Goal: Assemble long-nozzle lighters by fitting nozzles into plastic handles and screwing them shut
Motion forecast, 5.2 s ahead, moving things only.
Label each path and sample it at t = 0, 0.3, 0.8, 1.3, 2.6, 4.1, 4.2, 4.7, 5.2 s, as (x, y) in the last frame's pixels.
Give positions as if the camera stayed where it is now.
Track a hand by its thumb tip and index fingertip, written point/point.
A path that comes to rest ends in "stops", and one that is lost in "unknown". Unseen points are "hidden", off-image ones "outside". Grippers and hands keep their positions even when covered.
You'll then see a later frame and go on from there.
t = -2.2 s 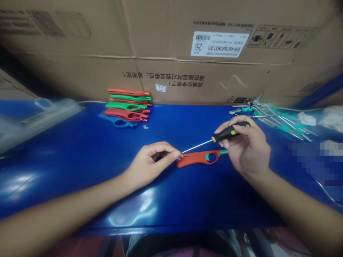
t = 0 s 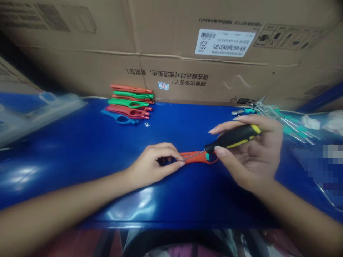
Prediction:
black and yellow screwdriver: (225, 141) (220, 138) (209, 135) (207, 138) (200, 139) (218, 142) (223, 143) (228, 142) (219, 142)
orange long-nozzle lighter: (202, 157) (202, 158) (200, 159) (201, 159) (201, 159) (212, 161) (212, 161) (219, 159) (212, 163)
left hand: (184, 164)/(186, 164) (186, 170)/(188, 156) (181, 169)/(189, 154) (182, 169)/(190, 155) (185, 172)/(192, 157) (198, 175)/(210, 162) (198, 174)/(209, 161) (201, 174)/(210, 160) (200, 176)/(210, 164)
right hand: (216, 150)/(240, 126) (208, 148)/(234, 117) (199, 147)/(214, 109) (199, 149)/(210, 113) (199, 150)/(200, 109) (220, 144)/(206, 119) (213, 150)/(211, 128) (235, 136)/(212, 117) (225, 141)/(207, 119)

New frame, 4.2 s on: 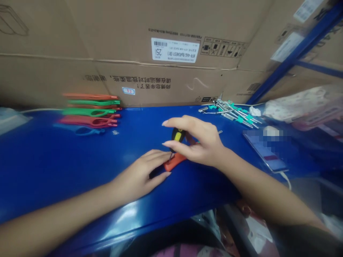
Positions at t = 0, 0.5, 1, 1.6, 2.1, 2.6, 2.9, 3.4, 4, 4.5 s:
black and yellow screwdriver: (176, 138) (178, 137) (172, 139) (173, 142) (170, 144) (177, 144) (176, 142) (169, 145) stops
left hand: (169, 172)/(178, 158) (173, 172)/(180, 157) (171, 173)/(180, 160) (171, 174)/(178, 163) stops
right hand: (169, 147)/(164, 127) (181, 131)/(163, 117) (177, 137)/(159, 119) (179, 137)/(160, 123) (178, 137)/(159, 127) (172, 144)/(163, 131) (174, 144)/(166, 132) (178, 141)/(156, 129) (174, 140)/(157, 128) (173, 141)/(159, 131)

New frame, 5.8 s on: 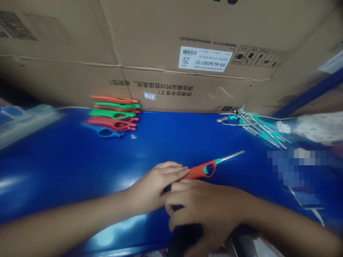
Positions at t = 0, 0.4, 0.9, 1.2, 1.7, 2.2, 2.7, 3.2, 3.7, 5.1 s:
black and yellow screwdriver: (180, 239) (176, 224) (199, 160) (197, 167) (193, 179) (199, 180) (195, 187) (193, 187) (193, 184) (195, 189)
orange long-nozzle lighter: (205, 170) (207, 170) (199, 176) (198, 175) (195, 177) (200, 175) (197, 177) (197, 176) (199, 175) (195, 178)
left hand: (184, 195)/(194, 172) (185, 194)/(195, 182) (185, 192)/(195, 180) (185, 191)/(193, 185) (185, 192)/(191, 185) (186, 192)/(194, 181) (187, 192)/(192, 184) (187, 192)/(191, 185) stops
right hand: outside/(174, 234) (181, 243)/(172, 227) (196, 165)/(197, 136) (194, 173)/(189, 150) (197, 184)/(180, 171) (199, 175)/(189, 168) (198, 187)/(183, 173) (204, 185)/(180, 178) (197, 183)/(184, 177) (204, 188)/(180, 177)

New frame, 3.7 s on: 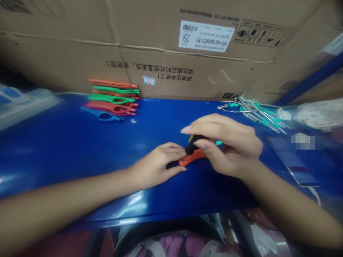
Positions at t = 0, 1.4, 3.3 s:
orange long-nozzle lighter: (199, 153) (194, 156) (184, 100)
left hand: (187, 169)/(191, 164) (188, 169)/(191, 165) (173, 103)/(172, 96)
right hand: (197, 144)/(184, 138) (203, 148)/(180, 135) (232, 129)/(235, 124)

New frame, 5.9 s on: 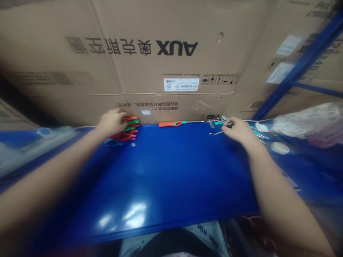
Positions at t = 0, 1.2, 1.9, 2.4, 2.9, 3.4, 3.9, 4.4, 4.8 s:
black and yellow screwdriver: (228, 125) (215, 141) stops
orange plastic handle half: (124, 119) (173, 155) (165, 156) (172, 151) (167, 169) (169, 167) (168, 164) stops
orange plastic handle half: hidden (173, 156) (164, 159) (162, 157) (166, 155) (167, 151) stops
black igniter with white wires: hidden hidden hidden hidden hidden hidden (229, 130) (236, 104) (167, 145)
left hand: (126, 123)/(131, 117) (176, 157)/(178, 152) (159, 162)/(163, 152) (158, 160)/(161, 153) (159, 159)/(161, 152) (161, 175)/(168, 165) (160, 168)/(167, 161) (160, 167)/(167, 161) (164, 169)/(169, 160)
right hand: (224, 130)/(225, 127) (183, 157)/(182, 158) (180, 159)/(181, 157) (186, 147)/(188, 150) (180, 163)/(188, 165) (217, 131)/(217, 130) (230, 133)/(227, 131) (231, 115)/(228, 112) (184, 146)/(180, 144)

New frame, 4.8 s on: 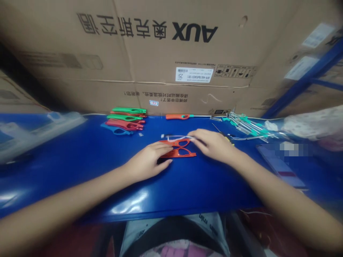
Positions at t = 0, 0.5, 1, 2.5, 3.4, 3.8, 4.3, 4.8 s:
black igniter with white wires: (176, 136) (178, 144) (179, 145) (179, 155) (184, 156) stops
right hand: (193, 138)/(188, 136) (193, 144)/(193, 146) (193, 147)/(187, 143) (193, 156)/(188, 158) (198, 155)/(192, 157) (198, 153)/(192, 155) (200, 150)/(193, 153) (198, 153)/(192, 156)

